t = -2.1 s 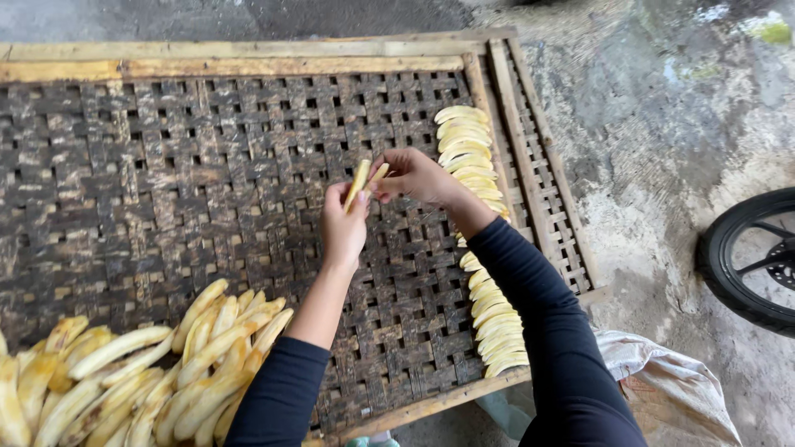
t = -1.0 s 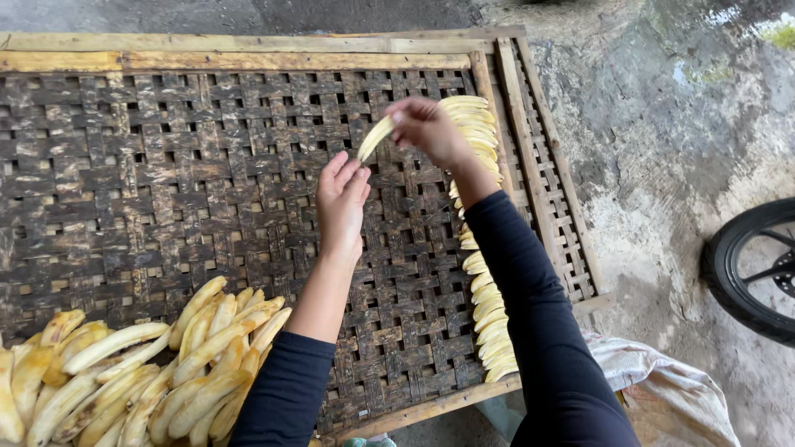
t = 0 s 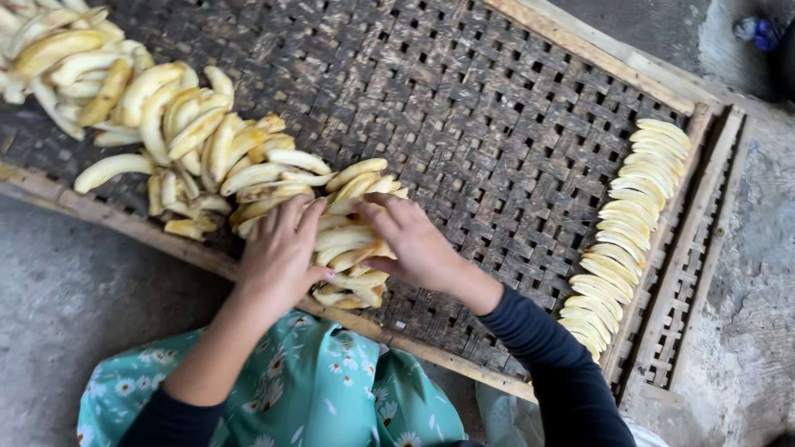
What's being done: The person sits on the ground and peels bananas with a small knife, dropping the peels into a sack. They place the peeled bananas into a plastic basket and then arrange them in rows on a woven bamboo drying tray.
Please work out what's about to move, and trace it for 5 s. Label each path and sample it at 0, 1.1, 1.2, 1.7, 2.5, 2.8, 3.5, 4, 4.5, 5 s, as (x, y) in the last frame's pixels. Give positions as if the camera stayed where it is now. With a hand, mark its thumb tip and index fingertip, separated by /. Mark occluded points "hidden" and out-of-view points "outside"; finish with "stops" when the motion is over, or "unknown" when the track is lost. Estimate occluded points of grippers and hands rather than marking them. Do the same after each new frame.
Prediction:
handful of sliced peeled banana: (352, 232) (390, 229) (405, 232) (478, 181) (466, 176) (468, 175) (461, 172) (459, 174) (477, 181) (579, 286)
yellow banana slice: hidden hidden hidden hidden hidden hidden (662, 107) (657, 112) (683, 109) (683, 109)
left hand: (332, 272)/(320, 199) (393, 294)/(387, 271) (410, 264)/(413, 242) (497, 180)/(495, 175) (475, 176)/(477, 165) (478, 179)/(478, 162) (465, 156)/(475, 159) (465, 162)/(473, 161) (479, 172)/(492, 161) (566, 282)/(569, 266)
right hand: (364, 267)/(359, 208) (405, 242)/(398, 214) (424, 242)/(420, 214) (498, 202)/(507, 180) (662, 107)/(660, 106) (682, 108)/(691, 95) (685, 105)/(680, 97) (667, 132)/(676, 101) (703, 125)/(716, 105) (580, 329)/(582, 324)

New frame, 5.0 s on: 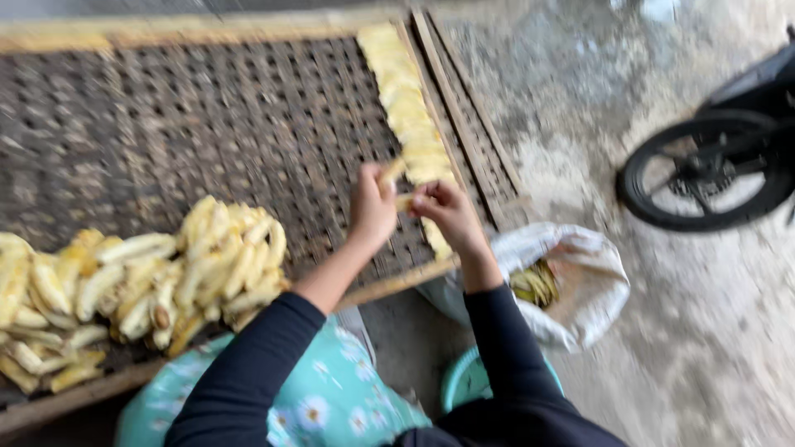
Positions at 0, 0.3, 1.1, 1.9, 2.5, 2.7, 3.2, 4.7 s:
handful of sliced peeled banana: (393, 174) (372, 243) (383, 266) (405, 256) stops
curved banana slice: (405, 201) (411, 252) (413, 260) (409, 264) (414, 260) stops
browned peeled banana: hidden hidden hidden hidden (249, 291) (248, 292) (301, 282) (343, 261)
left hand: (387, 179)/(381, 168) (359, 217)/(364, 217) (372, 257)/(380, 252) (394, 268)/(388, 253) (242, 310)/(231, 307) (265, 304)/(267, 303) (292, 274)/(303, 271) (339, 256)/(341, 253)
right hand: (417, 199)/(418, 196) (425, 243)/(421, 240) (424, 263)/(422, 251) (421, 246)/(414, 233) (265, 305)/(273, 279) (257, 309)/(273, 287) (304, 296)/(303, 279) (357, 276)/(355, 250)

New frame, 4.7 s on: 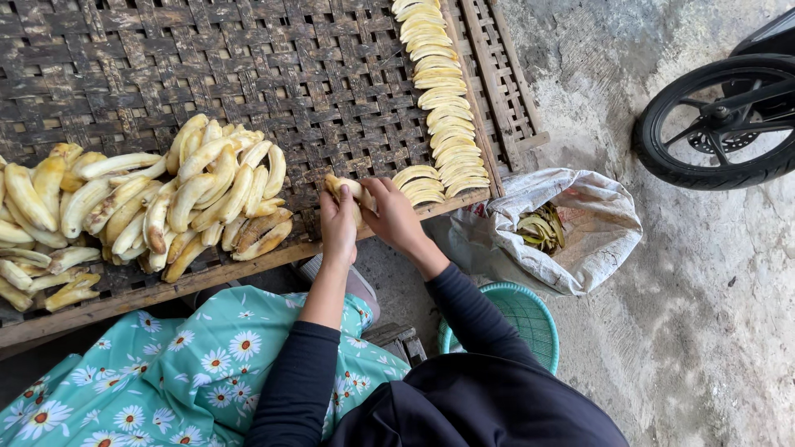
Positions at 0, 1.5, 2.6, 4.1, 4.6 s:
browned peeled banana: (347, 191) (320, 196) (336, 184) (396, 134) (396, 134)
thin browned banana slice: hidden (365, 179) (402, 146) stops
left hand: (342, 187)/(344, 185) (310, 188)/(308, 182) (327, 187)/(327, 174) (144, 190)/(110, 173) (212, 188)/(212, 183)
right hand: (361, 208)/(360, 180) (367, 172)/(369, 171) (356, 178)/(350, 174) (270, 208)/(238, 177) (274, 185)/(254, 173)

